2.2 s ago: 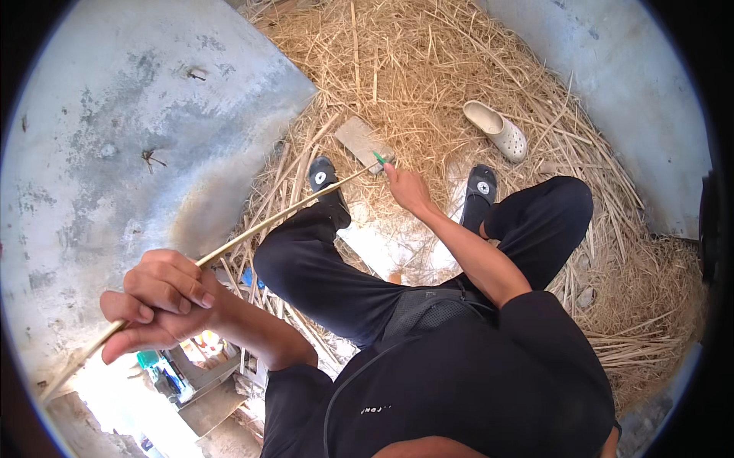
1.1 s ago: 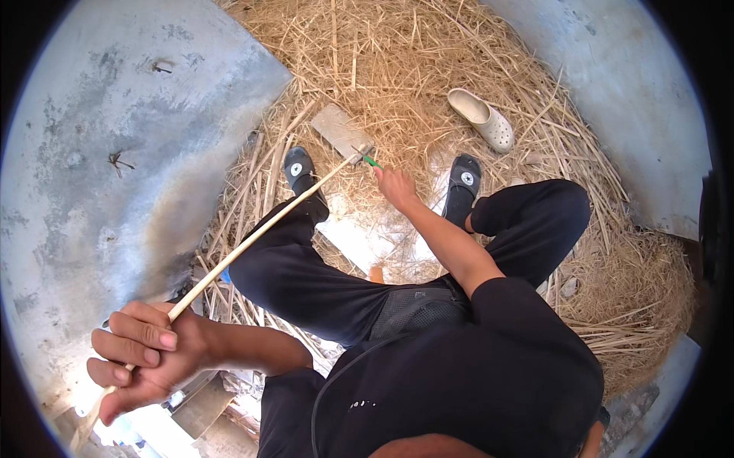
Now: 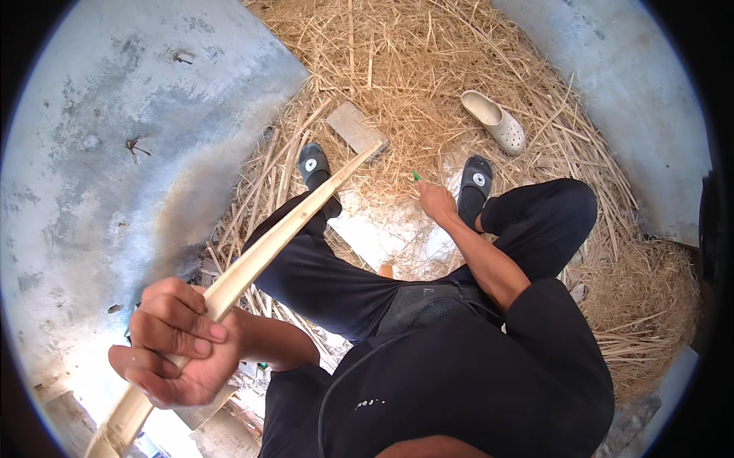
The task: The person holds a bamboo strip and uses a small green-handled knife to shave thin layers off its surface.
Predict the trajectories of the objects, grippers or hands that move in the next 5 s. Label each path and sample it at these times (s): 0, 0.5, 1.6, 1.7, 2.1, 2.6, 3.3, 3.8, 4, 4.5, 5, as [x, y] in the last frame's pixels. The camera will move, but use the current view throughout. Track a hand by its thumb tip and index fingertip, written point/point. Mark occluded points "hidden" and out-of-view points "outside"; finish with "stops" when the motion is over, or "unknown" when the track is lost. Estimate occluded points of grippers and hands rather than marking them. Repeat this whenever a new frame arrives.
long bamboo strip: [247, 268] [230, 264] [227, 245] [225, 252] [227, 251] [234, 259] [226, 237] [231, 241] [228, 246] [215, 243] [235, 246]
small green-handled knife: [416, 176] [360, 178] [367, 159] [360, 161] [372, 163] [352, 184] [368, 168] [399, 164] [368, 161] [378, 157] [348, 181]
left hand: [125, 382]/[165, 364] [109, 339]/[155, 346] [75, 326]/[150, 334] [72, 327]/[148, 332] [81, 347]/[156, 336] [87, 345]/[163, 346] [82, 316]/[153, 327] [83, 324]/[159, 338] [80, 325]/[154, 335] [84, 365]/[107, 297] [122, 391]/[140, 332]
right hand: [415, 183]/[418, 186] [383, 193]/[391, 194] [380, 176]/[388, 184] [373, 176]/[382, 184] [387, 180]/[393, 197] [371, 186]/[386, 200] [380, 180]/[390, 190] [406, 178]/[412, 188] [383, 179]/[382, 187] [394, 168]/[394, 180] [366, 194]/[377, 205]

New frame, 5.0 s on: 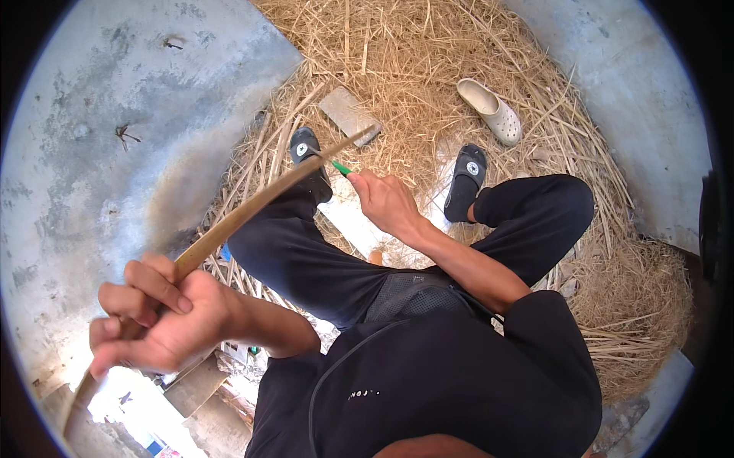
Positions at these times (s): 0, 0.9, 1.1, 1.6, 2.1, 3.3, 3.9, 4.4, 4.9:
long bamboo strip: [216, 236] [243, 258] [241, 253] [230, 243] [242, 247] [243, 260] [237, 279] [238, 263] [235, 258]
small green-handled knife: [341, 168] [378, 164] [365, 165] [363, 154] [383, 152] [367, 151] [381, 145] [391, 160] [351, 174]
left hand: [105, 384]/[121, 325] [124, 408]/[152, 362] [128, 412]/[150, 357] [113, 393]/[137, 344] [127, 405]/[153, 354] [128, 392]/[161, 356] [131, 391]/[165, 357] [130, 396]/[167, 362] [134, 405]/[162, 361]
right hand: [358, 183]/[370, 193] [385, 175]/[396, 187] [379, 173]/[388, 191] [382, 163]/[389, 172] [386, 156]/[396, 169] [374, 157]/[386, 170] [385, 138]/[389, 155] [394, 162]/[401, 173] [371, 178]/[378, 188]

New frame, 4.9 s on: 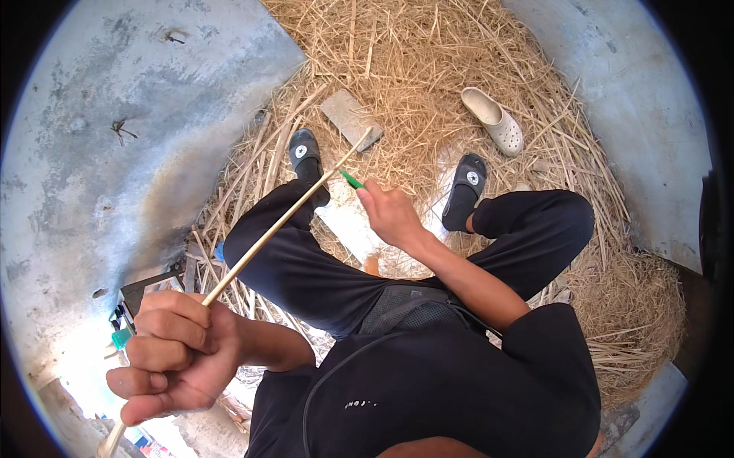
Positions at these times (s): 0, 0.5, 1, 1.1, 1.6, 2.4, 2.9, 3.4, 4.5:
long bamboo strip: [235, 271] [243, 269] [240, 273] [239, 271] [227, 253] [231, 263] [237, 267] [232, 261] [229, 263]
small green-handled knife: [351, 180] [376, 166] [374, 163] [350, 174] [353, 158] [385, 141] [401, 163] [382, 144] [371, 136]
left hand: [135, 421]/[162, 377] [138, 427]/[172, 376] [143, 429]/[175, 380] [139, 428]/[172, 381] [113, 395]/[137, 352] [123, 394]/[150, 355] [139, 411]/[159, 366] [131, 405]/[153, 362] [126, 399]/[150, 357]
right hand: [371, 186]/[377, 195] [381, 177]/[387, 190] [382, 176]/[387, 188] [368, 179]/[374, 188] [368, 170]/[370, 194] [392, 160]/[390, 160] [408, 168]/[411, 172] [389, 148]/[396, 158] [384, 146]/[388, 152]

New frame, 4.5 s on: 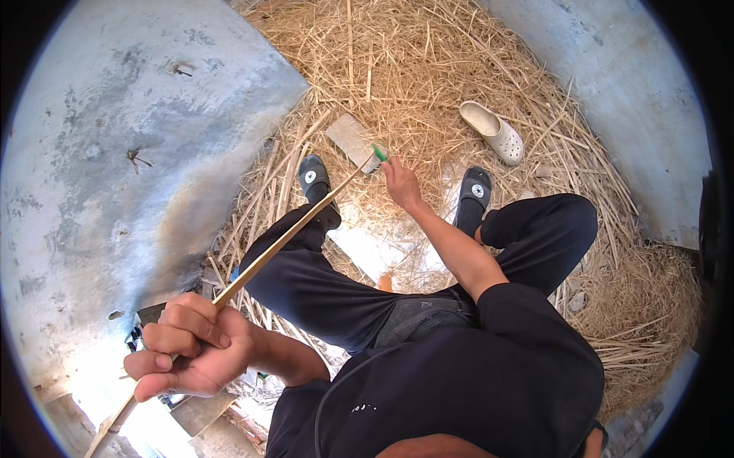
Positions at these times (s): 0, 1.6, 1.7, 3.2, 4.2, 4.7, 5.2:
long bamboo strip: [247, 275] [246, 310] [251, 307] [239, 263] [228, 253] [242, 267] [241, 258]
small green-handled knife: [380, 155] [366, 180] [371, 176] [371, 173] [352, 168] [357, 167] [377, 159]
left hand: [142, 397]/[169, 359] [149, 384]/[178, 349] [150, 386]/[180, 349] [138, 393]/[164, 348] [124, 377]/[154, 338] [134, 389]/[166, 345] [133, 389]/[164, 341]
right hand: [393, 164]/[397, 170] [377, 187]/[387, 191] [378, 186]/[388, 191] [379, 188]/[384, 192] [366, 179]/[377, 187] [369, 181]/[382, 190] [380, 172]/[385, 192]

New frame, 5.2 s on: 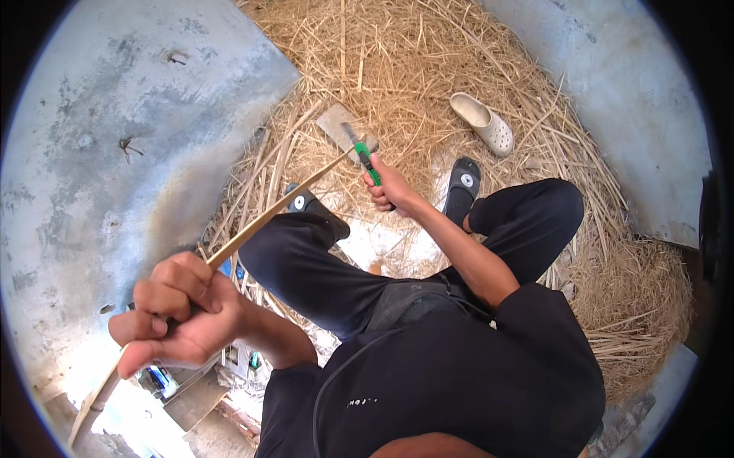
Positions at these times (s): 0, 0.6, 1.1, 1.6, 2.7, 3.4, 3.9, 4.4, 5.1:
long bamboo strip: [234, 245] [242, 251] [259, 258] [265, 239] [238, 232] [238, 243] [241, 238] [235, 230] [229, 216]
small green-handled knife: [364, 153] [360, 174] [372, 170] hidden [349, 159] [363, 148] [377, 156] [386, 188] [373, 163]
left hand: [129, 379]/[159, 329] [142, 388]/[167, 337] [159, 405]/[183, 350] [150, 400]/[177, 344] [132, 386]/[158, 337] [129, 372]/[155, 325] [128, 376]/[156, 324] [114, 358]/[147, 315] [88, 321]/[125, 289]
right hand: [366, 167]/[372, 186] [370, 177]/[372, 196] [374, 176]/[384, 181] [393, 176]/[396, 180] [361, 165]/[371, 175] [367, 156]/[371, 171] [377, 157]/[381, 170] [387, 190]/[392, 193] [376, 167]/[381, 177]

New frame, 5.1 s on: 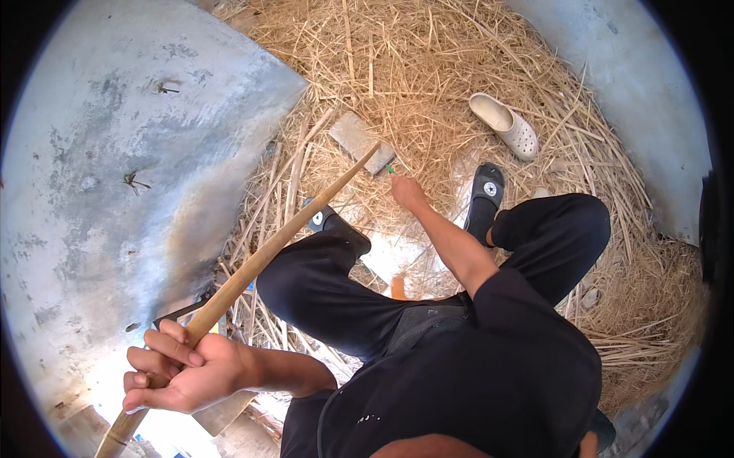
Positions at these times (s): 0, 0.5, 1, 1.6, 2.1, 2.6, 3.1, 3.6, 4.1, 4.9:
long bamboo strip: [234, 287] [232, 281] [230, 285] [224, 300] [219, 316] [233, 327] [233, 299] [231, 285] [234, 285] [228, 279]
small green-handled knife: [391, 171] [404, 150] [393, 165] [333, 183] [361, 179] [391, 171] [381, 165] [384, 159] [390, 163] [381, 161]
left hand: [124, 408]/[148, 374] [119, 395]/[145, 368] [120, 397]/[147, 371] [139, 413]/[159, 382] [148, 416]/[165, 385] [158, 420]/[175, 388] [143, 416]/[162, 383] [137, 414]/[157, 380] [131, 411]/[152, 379] [130, 408]/[149, 374]
right hand: [394, 175]/[400, 184] [406, 158]/[410, 168] [400, 169]/[403, 182] [351, 188]/[352, 194] [370, 189]/[384, 199] [396, 179]/[405, 189] [389, 167]/[398, 180] [387, 166]/[401, 173] [394, 166]/[406, 174] [387, 156]/[385, 176]

